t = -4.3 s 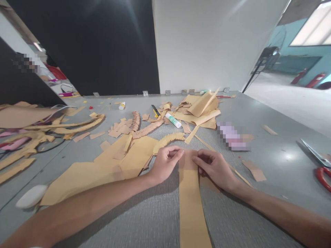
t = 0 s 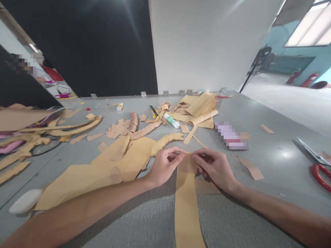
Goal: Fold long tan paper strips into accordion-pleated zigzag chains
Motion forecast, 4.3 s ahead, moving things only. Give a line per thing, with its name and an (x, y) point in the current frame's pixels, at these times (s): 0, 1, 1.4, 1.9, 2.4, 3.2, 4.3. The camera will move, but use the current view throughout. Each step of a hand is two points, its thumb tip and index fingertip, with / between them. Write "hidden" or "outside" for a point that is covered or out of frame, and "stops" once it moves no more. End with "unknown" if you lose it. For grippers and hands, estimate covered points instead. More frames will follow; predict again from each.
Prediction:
small brown rectangular card: (187, 163) (188, 163) (188, 163) (188, 164) (188, 164) (198, 159) (195, 151)
left hand: (186, 155)/(186, 158) (186, 155)/(184, 161) (185, 155)/(184, 161) (186, 155)/(184, 161) (186, 156)/(184, 161) (191, 160)/(193, 166) (190, 162)/(191, 159)
right hand: (193, 156)/(192, 159) (194, 155)/(192, 160) (193, 156)/(192, 159) (193, 155)/(192, 160) (193, 157)/(191, 161) (201, 158)/(199, 160) (194, 153)/(196, 157)

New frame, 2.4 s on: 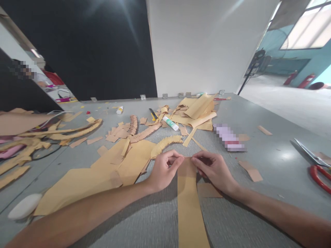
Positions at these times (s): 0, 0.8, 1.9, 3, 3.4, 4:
small brown rectangular card: (187, 167) (197, 161) (195, 153) (192, 161) hidden hidden
left hand: (185, 158)/(183, 164) (190, 163)/(192, 169) (189, 164)/(190, 161) (186, 161)/(187, 164) stops
right hand: (192, 159)/(191, 163) (200, 160)/(198, 162) (193, 155)/(196, 159) (195, 157)/(192, 154) (193, 161)/(189, 167) (194, 159)/(191, 165)

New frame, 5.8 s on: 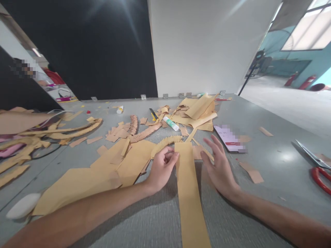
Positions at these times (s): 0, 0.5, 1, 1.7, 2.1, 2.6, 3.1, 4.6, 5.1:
long tan paper strip: (189, 197) (192, 199) (189, 201) (188, 205) (190, 204) (190, 201) (197, 201) stops
small brown rectangular card: (198, 152) (198, 152) (198, 152) (198, 152) (198, 152) (195, 153) (191, 158) (190, 162) (190, 161)
left hand: (181, 153)/(178, 156) (185, 157)/(182, 162) (188, 162)/(184, 171) (186, 160)/(183, 172) (184, 157)/(183, 165) (180, 155)/(180, 151) (184, 157)/(183, 148) (185, 158)/(190, 162) (186, 158)/(189, 161)
right hand: (201, 151)/(204, 139) (190, 159)/(191, 160) (194, 158)/(191, 154) (192, 160)/(186, 164) (194, 160)/(197, 171) (197, 158)/(196, 141) (194, 161)/(195, 144) (193, 156)/(195, 164) (193, 157)/(192, 163)

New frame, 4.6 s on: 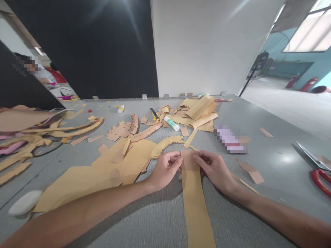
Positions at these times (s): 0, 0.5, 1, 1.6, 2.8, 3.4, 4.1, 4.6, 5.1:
left hand: (186, 158)/(190, 162) (186, 158)/(190, 161) (187, 159)/(185, 165) (187, 160)/(183, 168) (186, 160)/(183, 167) (185, 161)/(177, 168) (185, 160)/(180, 169) (185, 160)/(176, 168) (185, 160)/(175, 168)
right hand: (193, 156)/(195, 164) (193, 157)/(193, 163) (192, 158)/(193, 164) (194, 156)/(192, 162) (195, 154)/(193, 152) (215, 161)/(212, 158) (216, 161)/(211, 154) (226, 149)/(228, 141) (228, 148)/(231, 142)

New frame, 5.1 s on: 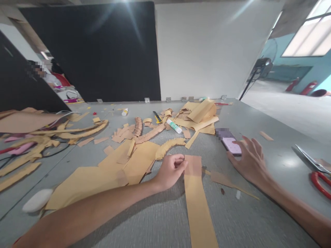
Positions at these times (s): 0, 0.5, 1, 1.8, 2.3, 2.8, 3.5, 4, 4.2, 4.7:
left hand: (189, 161)/(179, 169) (189, 162)/(181, 169) (190, 162)/(187, 169) (190, 163)/(187, 170) (191, 163)/(190, 169) (191, 162)/(190, 169) (190, 163)/(185, 170) (191, 162)/(183, 169) (191, 162)/(185, 169) (190, 161)/(187, 169)
right hand: (230, 150)/(233, 144) (232, 150)/(235, 147) (219, 162)/(213, 158) (201, 165)/(199, 162) (205, 166)/(202, 158) (229, 157)/(245, 156) (223, 170)/(220, 163) (236, 158)/(243, 150) (235, 157)/(242, 151) unknown

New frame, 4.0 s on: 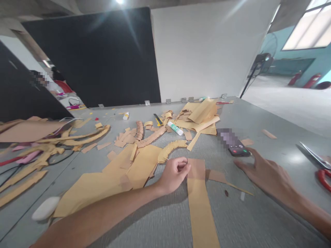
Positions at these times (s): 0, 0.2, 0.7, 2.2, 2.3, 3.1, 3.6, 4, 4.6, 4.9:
long tan paper strip: (200, 205) (199, 204) (198, 204) (198, 202) (198, 201) (192, 199) (189, 197) (196, 201) (194, 202) (196, 203)
small brown rectangular card: (197, 169) (196, 168) (195, 168) (192, 160) (192, 160) (199, 154) (193, 150) stops
left hand: (193, 165)/(185, 172) (193, 165)/(187, 172) (192, 163)/(189, 172) (191, 160)/(188, 160) (191, 161)/(189, 159) (186, 157)/(183, 164) (182, 155)/(179, 159) (193, 163)/(195, 162) (192, 163)/(191, 169) (194, 164)/(192, 170)

